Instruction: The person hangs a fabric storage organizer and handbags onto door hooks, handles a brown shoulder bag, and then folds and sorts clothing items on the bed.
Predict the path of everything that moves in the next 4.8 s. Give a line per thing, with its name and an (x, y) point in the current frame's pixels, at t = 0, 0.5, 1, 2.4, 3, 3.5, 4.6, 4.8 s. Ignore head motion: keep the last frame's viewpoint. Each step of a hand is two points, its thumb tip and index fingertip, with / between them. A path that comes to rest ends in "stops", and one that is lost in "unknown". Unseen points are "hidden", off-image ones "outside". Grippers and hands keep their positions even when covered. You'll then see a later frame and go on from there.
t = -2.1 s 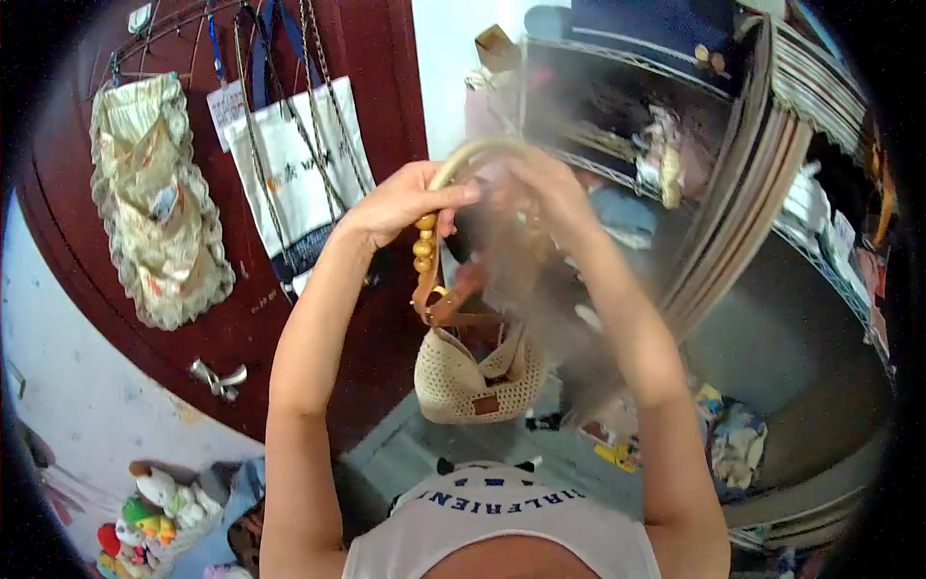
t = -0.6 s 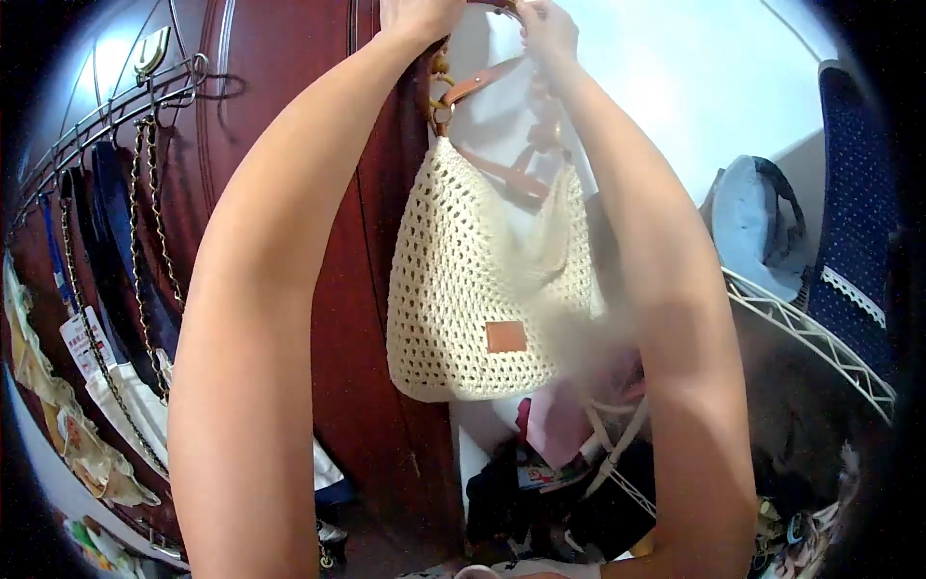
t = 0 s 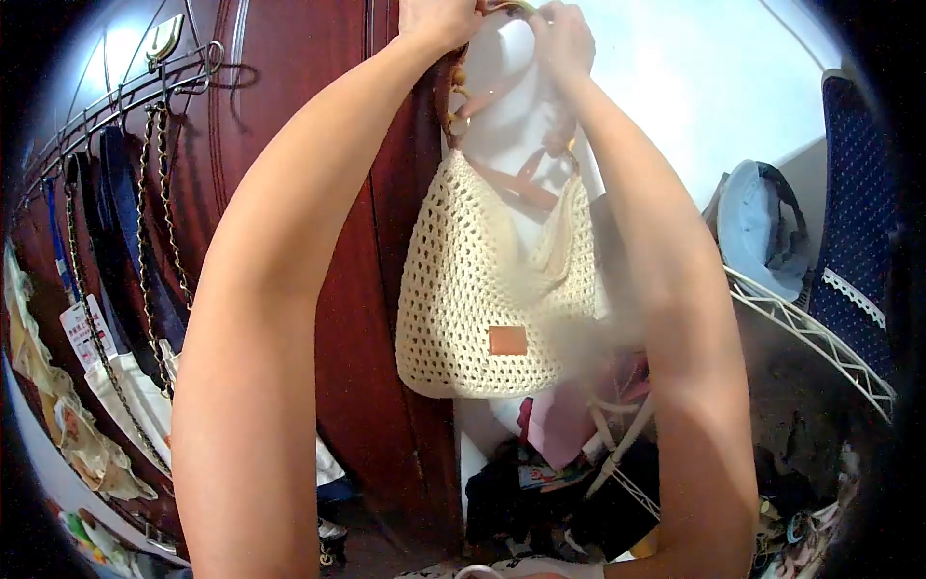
cream crochet handbag: (492, 297) hidden hidden (472, 342) (462, 342) (476, 355) (460, 368) (472, 342)

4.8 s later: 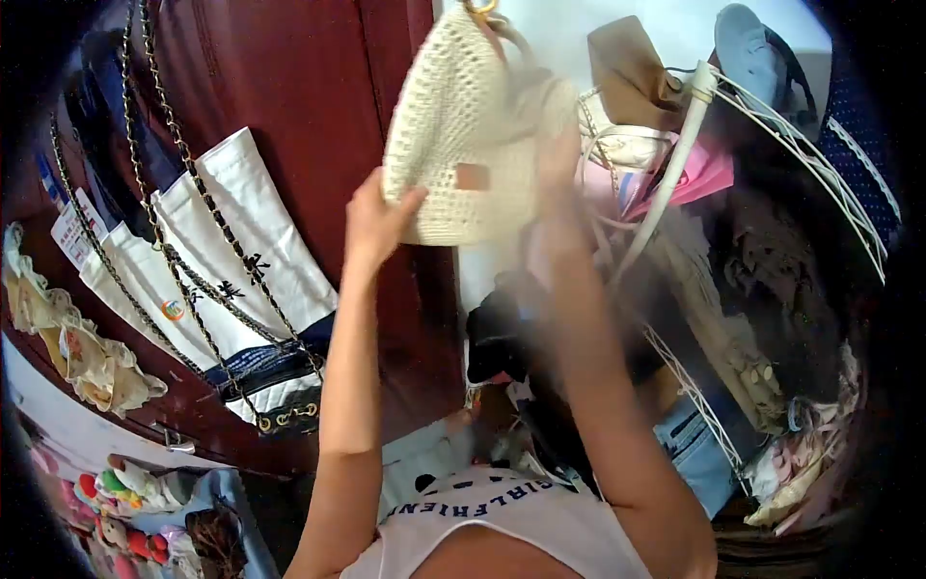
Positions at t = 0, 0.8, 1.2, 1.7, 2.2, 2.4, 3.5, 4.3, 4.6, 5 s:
cream crochet handbag: (470, 152) (496, 140) (501, 136) (513, 142) (523, 147) (479, 150) (493, 125) (489, 168) stops
left hand: (421, 189)/(408, 175) (452, 185)/(435, 182) (451, 182)/(436, 178) (464, 193)/(442, 189) (475, 197)/(457, 189) (433, 202)/(419, 193) (467, 228)/(433, 195) (214, 528)/(210, 515) (201, 542)/(200, 534) (209, 559)/(210, 556)
right hand: (539, 119)/(555, 104) (555, 43)/(559, 41) outside outside (566, 116)/(608, 101) (514, 155)/(550, 129) (473, 204)/(492, 172) (195, 527)/(190, 520) (184, 537)/(183, 534) (206, 551)/(212, 541)

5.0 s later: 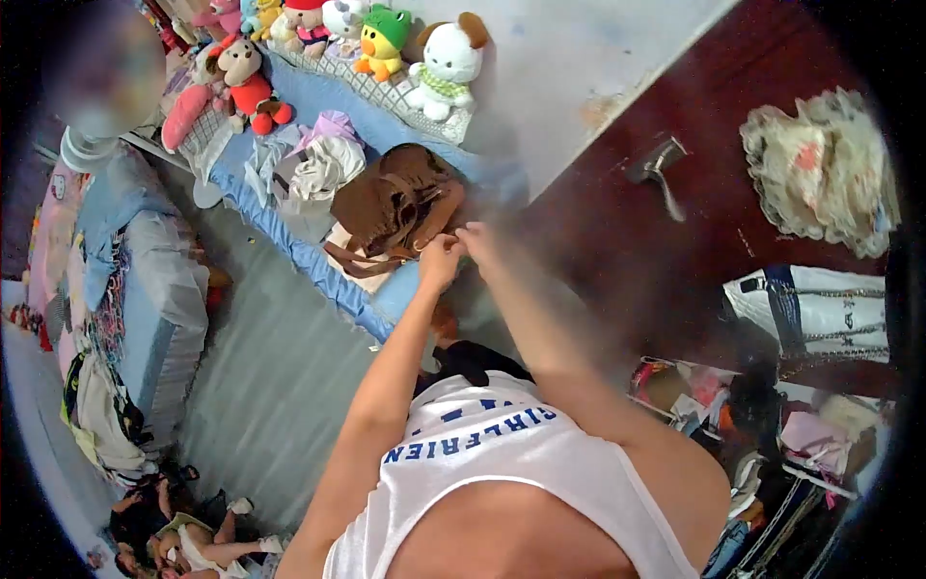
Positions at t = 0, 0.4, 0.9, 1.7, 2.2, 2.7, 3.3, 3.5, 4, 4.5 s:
dark brown corduroy bag: (388, 198) (388, 195) (391, 195) (344, 177) (268, 189) (375, 539) (666, 570) (706, 547) (786, 472) (832, 432)
left hand: (462, 246)/(456, 239) (408, 248)/(400, 242) (381, 254)/(379, 248) (329, 11)/(348, 12) unknown
right hand: (457, 228)/(467, 224) (436, 215)/(457, 214) (407, 207)/(429, 207) (401, 195)/(405, 202) (364, 179)/(414, 178) (477, 471)/(529, 418) unknown

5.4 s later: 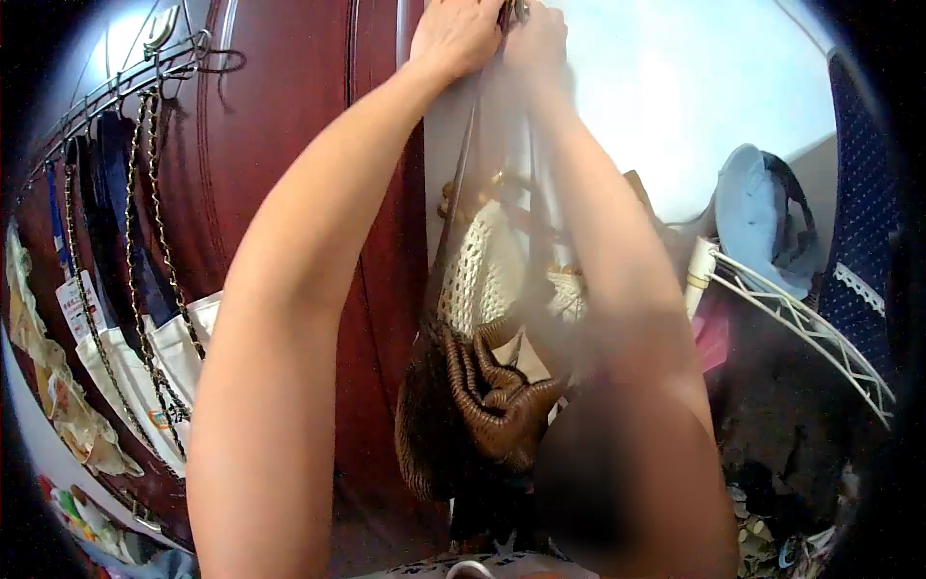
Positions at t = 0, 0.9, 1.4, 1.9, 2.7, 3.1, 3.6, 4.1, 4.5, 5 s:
dark brown corduroy bag: (477, 413) (441, 412) (467, 420) stops
left hand: (498, 17)/(497, 1) (375, 525)/(366, 482) outside/(198, 570) outside outside unknown
right hand: (517, 15)/(523, 3) (453, 388)/(494, 352) outside outside outside unknown

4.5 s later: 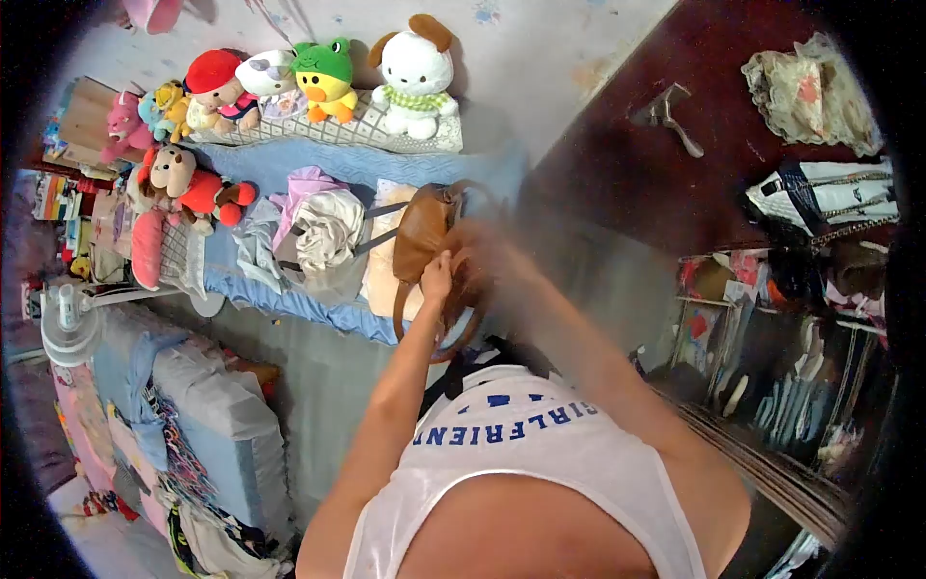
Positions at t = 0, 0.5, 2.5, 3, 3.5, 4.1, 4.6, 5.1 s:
tan leather shoulder bag: (421, 234) (422, 236) hidden hidden (814, 455) (885, 338) (870, 322) (862, 298)
brown suede rectangular bag: (470, 268) (463, 263) (411, 257) stops
left hand: (447, 250)/(447, 264) (490, 283)/(465, 257) unknown
right hand: (495, 251)/(497, 248) (488, 206)/(505, 190) unknown

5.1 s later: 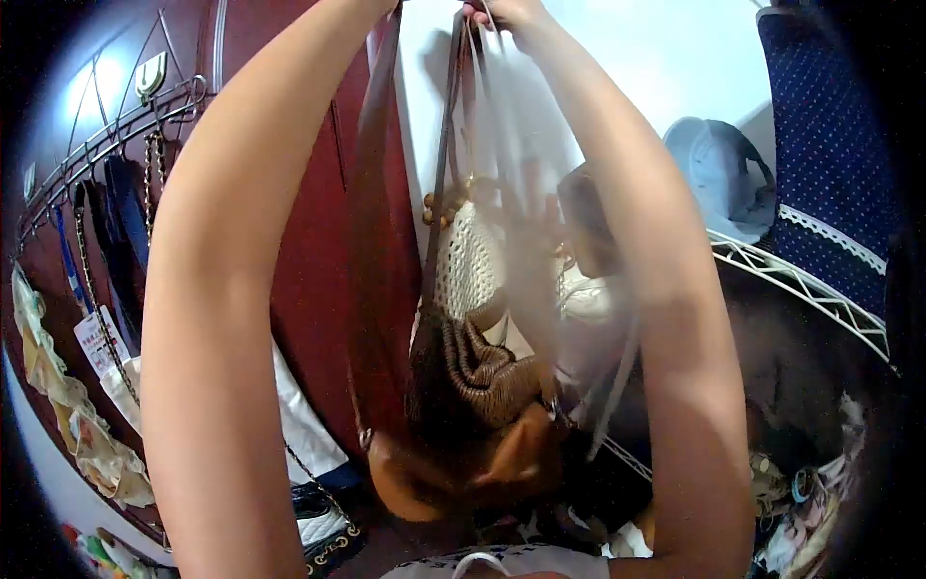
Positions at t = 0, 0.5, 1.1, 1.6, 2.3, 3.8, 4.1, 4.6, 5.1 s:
tan leather shoulder bag: (463, 463) (461, 454) (479, 472) (473, 476) (461, 484) (477, 454) stops
left hand: outside outside (459, 4)/(455, 1) unknown
right hand: outside outside (483, 20)/(487, 19) unknown

